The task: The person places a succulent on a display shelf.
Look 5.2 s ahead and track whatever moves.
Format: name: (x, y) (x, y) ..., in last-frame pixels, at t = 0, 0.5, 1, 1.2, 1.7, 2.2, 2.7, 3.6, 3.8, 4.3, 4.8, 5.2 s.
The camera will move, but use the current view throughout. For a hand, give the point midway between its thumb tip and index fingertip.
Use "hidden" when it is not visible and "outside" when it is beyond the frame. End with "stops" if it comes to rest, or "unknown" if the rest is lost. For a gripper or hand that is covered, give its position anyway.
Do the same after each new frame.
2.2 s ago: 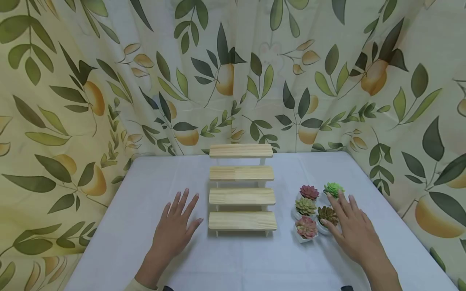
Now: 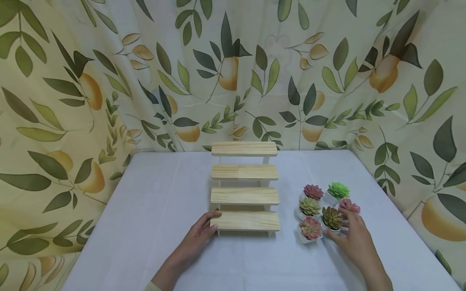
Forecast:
dark olive succulent in round white pot: (331, 220) (331, 220) (333, 220) (334, 217) (337, 210) (330, 201) (315, 191) (289, 177) (282, 174) (266, 166) (257, 155) (252, 146)
right hand: (340, 220) (337, 221) (338, 220) (339, 218) (341, 210) (335, 200) (321, 191) (295, 178) (288, 174) (272, 168) (263, 155) (258, 147)

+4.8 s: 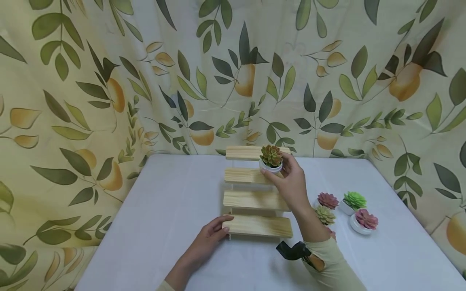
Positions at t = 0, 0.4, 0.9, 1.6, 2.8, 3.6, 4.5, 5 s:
dark olive succulent in round white pot: (271, 159) (266, 150) (257, 146) (245, 145) (238, 142) stops
right hand: (277, 160) (272, 152) (263, 149) (251, 149) (243, 147) (244, 146) (246, 149) (252, 156)

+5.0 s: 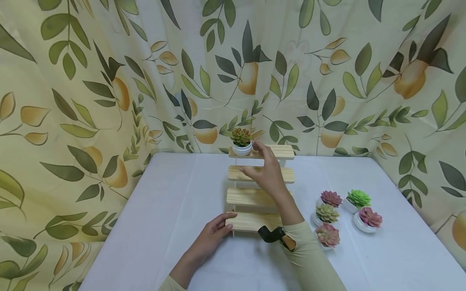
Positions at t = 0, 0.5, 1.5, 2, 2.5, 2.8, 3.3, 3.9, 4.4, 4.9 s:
right hand: (255, 154) (267, 158) (304, 185) (317, 201) (330, 212) (331, 221) (334, 229) (333, 235) stops

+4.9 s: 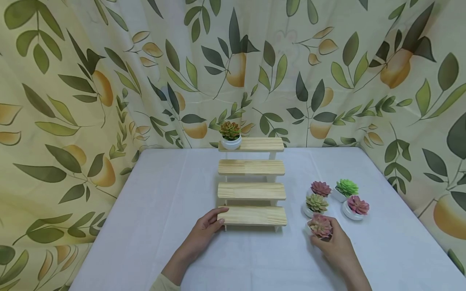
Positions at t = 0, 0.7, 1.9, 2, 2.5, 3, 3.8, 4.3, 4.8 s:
pale pink succulent in angular white pot: (320, 228) (320, 228) (322, 212) (320, 210) (313, 196) (304, 181) (292, 162) (284, 149) (278, 138)
right hand: (324, 226) (323, 227) (324, 212) (322, 211) (316, 195) (308, 179) (296, 160) (289, 150) (283, 139)

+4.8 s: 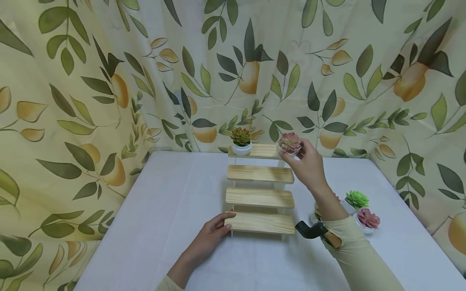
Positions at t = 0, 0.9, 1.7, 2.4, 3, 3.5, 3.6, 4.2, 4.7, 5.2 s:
pale pink succulent in angular white pot: (289, 145) (281, 140) stops
right hand: (294, 147) (285, 141) (287, 146) (298, 158) (303, 169) (307, 178) (309, 180) (317, 195) (328, 205) (333, 210)

